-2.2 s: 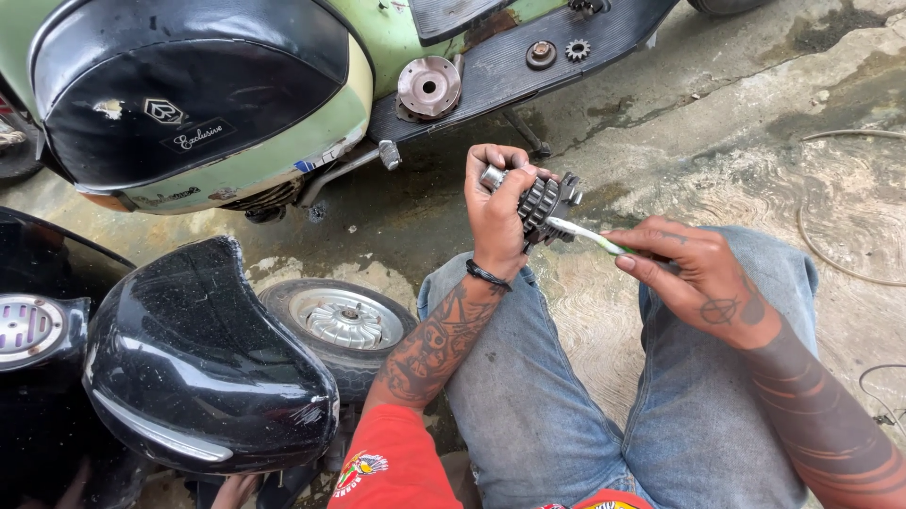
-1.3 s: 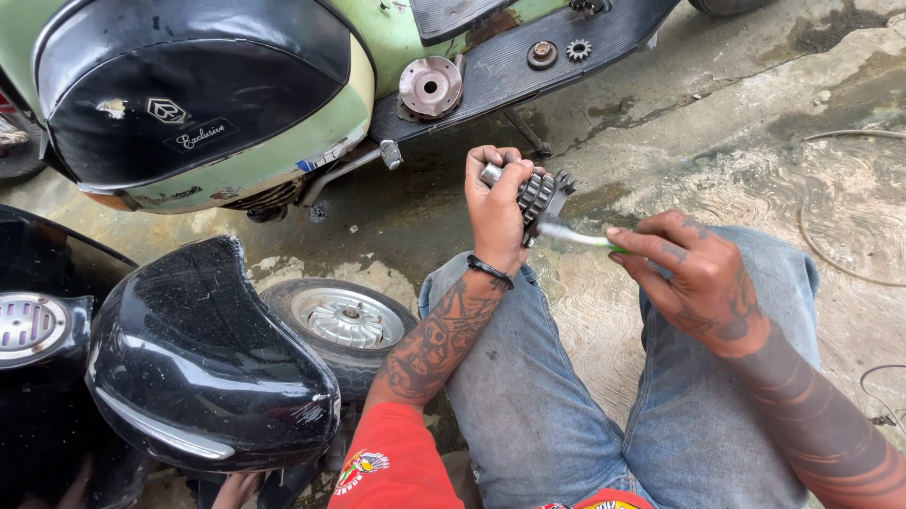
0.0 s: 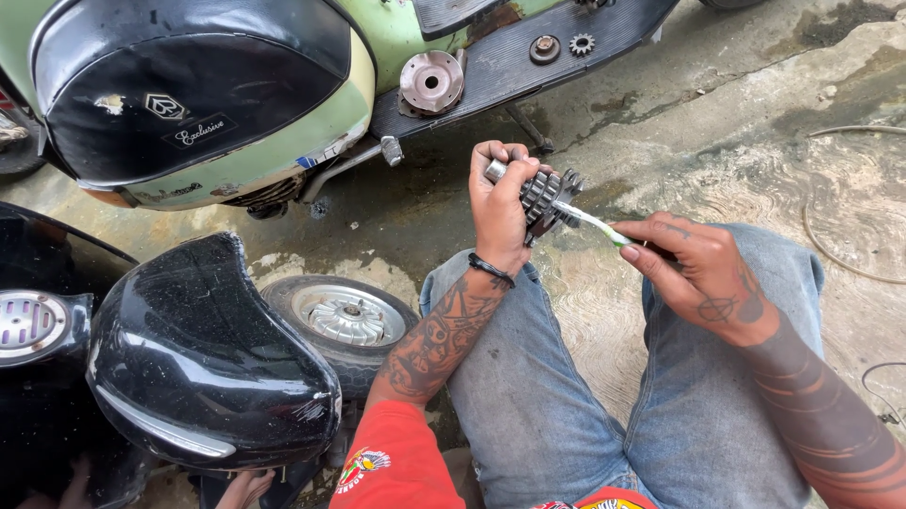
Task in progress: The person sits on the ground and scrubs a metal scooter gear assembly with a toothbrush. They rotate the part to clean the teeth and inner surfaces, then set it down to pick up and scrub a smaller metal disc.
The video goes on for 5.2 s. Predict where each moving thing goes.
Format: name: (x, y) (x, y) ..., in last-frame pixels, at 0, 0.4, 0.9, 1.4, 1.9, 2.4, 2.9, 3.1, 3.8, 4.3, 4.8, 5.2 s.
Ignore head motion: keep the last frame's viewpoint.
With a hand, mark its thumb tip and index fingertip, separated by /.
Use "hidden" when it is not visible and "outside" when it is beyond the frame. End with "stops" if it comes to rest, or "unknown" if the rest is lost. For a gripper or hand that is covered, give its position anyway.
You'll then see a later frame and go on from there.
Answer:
metal gear cluster assembly: (541, 197) (543, 197) (545, 198) (543, 200) (553, 210) (548, 208) (548, 208) (550, 208) (559, 202) (564, 197) (569, 178) (568, 178)
green and white toothbrush: (616, 236) (620, 238) (623, 235) (633, 233) (672, 202) (661, 206) (654, 213) (666, 206) (646, 197) (625, 214) (645, 188) (638, 196)
left hand: (529, 166)/(506, 158) (530, 167)/(507, 158) (532, 165)/(509, 159) (532, 169)/(513, 155) (543, 168)/(541, 162) (542, 170)/(535, 156) (539, 172)/(525, 160) (538, 174)/(525, 159) (533, 169)/(538, 170) (533, 176)/(541, 166) (543, 149)/(555, 162) (534, 153)/(568, 155)
right hand: (628, 254)/(612, 227) (631, 256)/(614, 229) (634, 252)/(617, 224) (637, 251)/(630, 220) (669, 214)/(676, 183) (661, 219)/(658, 188) (654, 226)/(650, 196) (664, 218)/(663, 190) (647, 203)/(639, 186) (626, 223)/(626, 201) (646, 199)/(647, 178) (644, 208)/(638, 183)

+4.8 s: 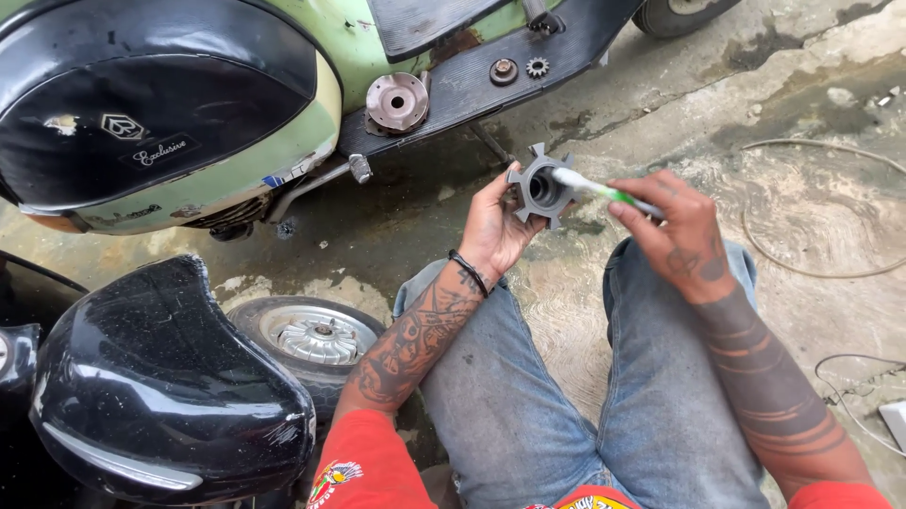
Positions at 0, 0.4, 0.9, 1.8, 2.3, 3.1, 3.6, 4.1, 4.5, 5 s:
metal gear cluster assembly: (539, 188) (538, 188) (535, 192) (542, 202) (543, 214) stops
green and white toothbrush: (610, 194) (604, 202) (583, 224) (594, 209) (593, 206) (610, 198) (591, 210) (586, 217) (572, 225) (608, 193)
left hand: (514, 161)/(525, 173) (506, 165)/(538, 167) (502, 177)/(528, 180) (511, 180)/(535, 186) (525, 181)/(533, 192) stops
right hand: (612, 205)/(611, 185) (610, 212)/(603, 190) (586, 233)/(579, 210) (599, 218)/(598, 197) (596, 217)/(598, 197) (607, 212)/(607, 197) (596, 218)/(596, 204) (592, 226)/(592, 209) (581, 236)/(580, 218) (610, 204)/(613, 183)

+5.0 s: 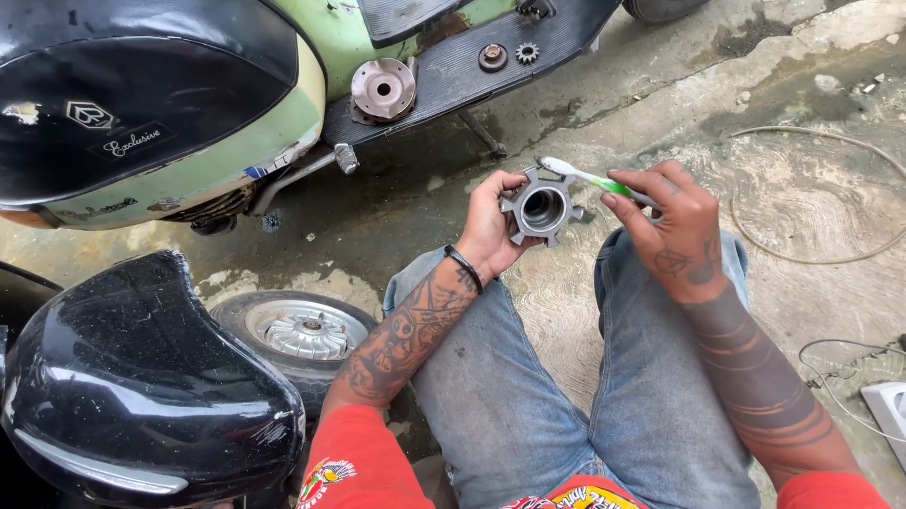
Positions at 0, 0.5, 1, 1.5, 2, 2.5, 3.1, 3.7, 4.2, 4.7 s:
green and white toothbrush: (604, 184) (573, 218) (615, 181) (577, 215) (605, 184) (583, 209) (598, 194) (602, 188) (573, 215) (593, 197)
right hand: (607, 195)/(610, 174) (578, 225)/(579, 206) (616, 187)/(619, 168) (582, 223)/(585, 207) (606, 193)/(609, 175) (587, 215)/(589, 199) (598, 204)/(602, 185) (607, 197)/(607, 178) (582, 219)/(578, 207) (601, 202)/(602, 189)

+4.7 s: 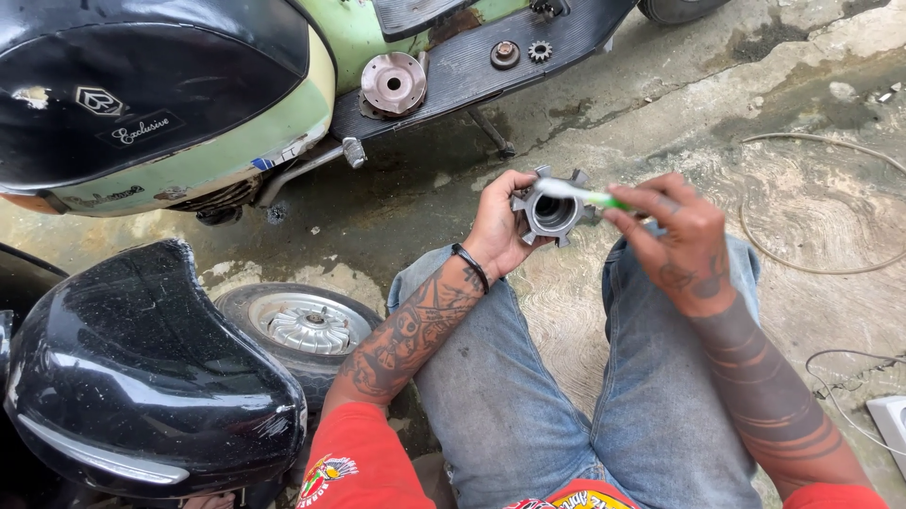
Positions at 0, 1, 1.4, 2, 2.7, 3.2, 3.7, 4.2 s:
metal gear cluster assembly: (551, 206) (550, 205) (551, 206) (555, 207) (553, 198) (558, 192) (561, 178) (568, 189)
green and white toothbrush: (602, 199) (588, 213) (583, 220) (586, 222) (582, 221) (614, 193) (598, 202) (604, 218)
left hand: (527, 176)/(541, 180) (530, 176)/(538, 177) (528, 178)/(536, 176) (529, 176)/(547, 181) (527, 173)/(544, 182) (531, 169)/(554, 174) (524, 161)/(549, 147) (539, 167)/(559, 158)
right hand: (609, 205)/(610, 191) (599, 218)/(597, 207) (595, 223)/(590, 213) (596, 237)/(594, 210) (588, 233)/(585, 206) (618, 206)/(619, 182) (610, 221)/(600, 193) (589, 241)/(586, 212)

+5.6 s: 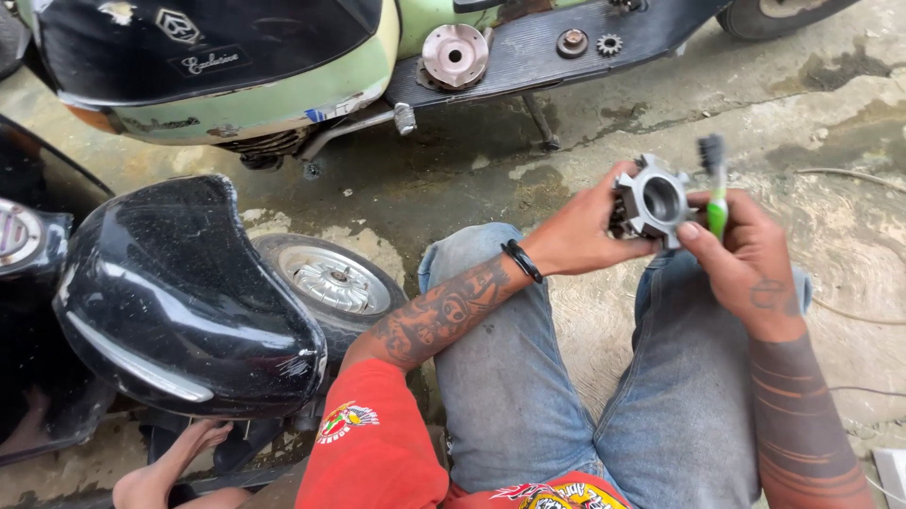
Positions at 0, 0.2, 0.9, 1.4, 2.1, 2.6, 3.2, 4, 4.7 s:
metal gear cluster assembly: (650, 202) (630, 196) (607, 186) (615, 184) (628, 197) (614, 200) (608, 186) stops
green and white toothbrush: (716, 208) (723, 202) (697, 201) (689, 225) (708, 219) (671, 215) (677, 196) (680, 199) (660, 203)
left hand: (650, 251)/(649, 172) (645, 244)/(629, 159) (634, 225)/(614, 147) (648, 223)/(628, 154) (654, 231)/(643, 165) (630, 228)/(622, 162) (610, 217)/(613, 154) (594, 206)/(608, 153) (589, 213)/(612, 162)
right hand: (686, 231)/(685, 201) (724, 205)/(700, 192) (701, 213)/(695, 191) (680, 227)/(680, 210) (698, 221)/(701, 203) (677, 216)/(676, 207) (675, 204)/(685, 197) (683, 197)/(690, 193) (665, 214)/(680, 199)

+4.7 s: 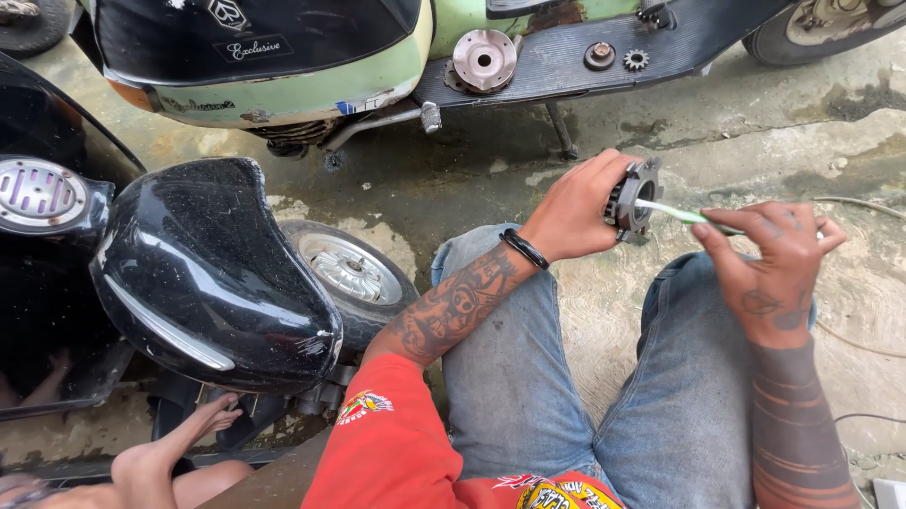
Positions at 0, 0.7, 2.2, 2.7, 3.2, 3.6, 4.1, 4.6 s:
green and white toothbrush: (685, 216) (711, 212) (700, 218) (688, 230) (700, 216) (722, 233) (686, 250) (689, 228)
left hand: (612, 221)/(641, 171) (624, 224)/(646, 175) (622, 228)/(645, 186) (624, 208)/(662, 157) (641, 199)/(674, 161) (642, 208)/(661, 157) (637, 199)/(664, 163) (622, 215)/(661, 162)
right hand: (690, 228)/(706, 214) (712, 216)/(729, 209) (722, 205)/(705, 199) (696, 237)/(692, 226) (721, 226)/(716, 211) (736, 246)/(724, 221) (701, 264)/(687, 245) (703, 239)/(690, 220)

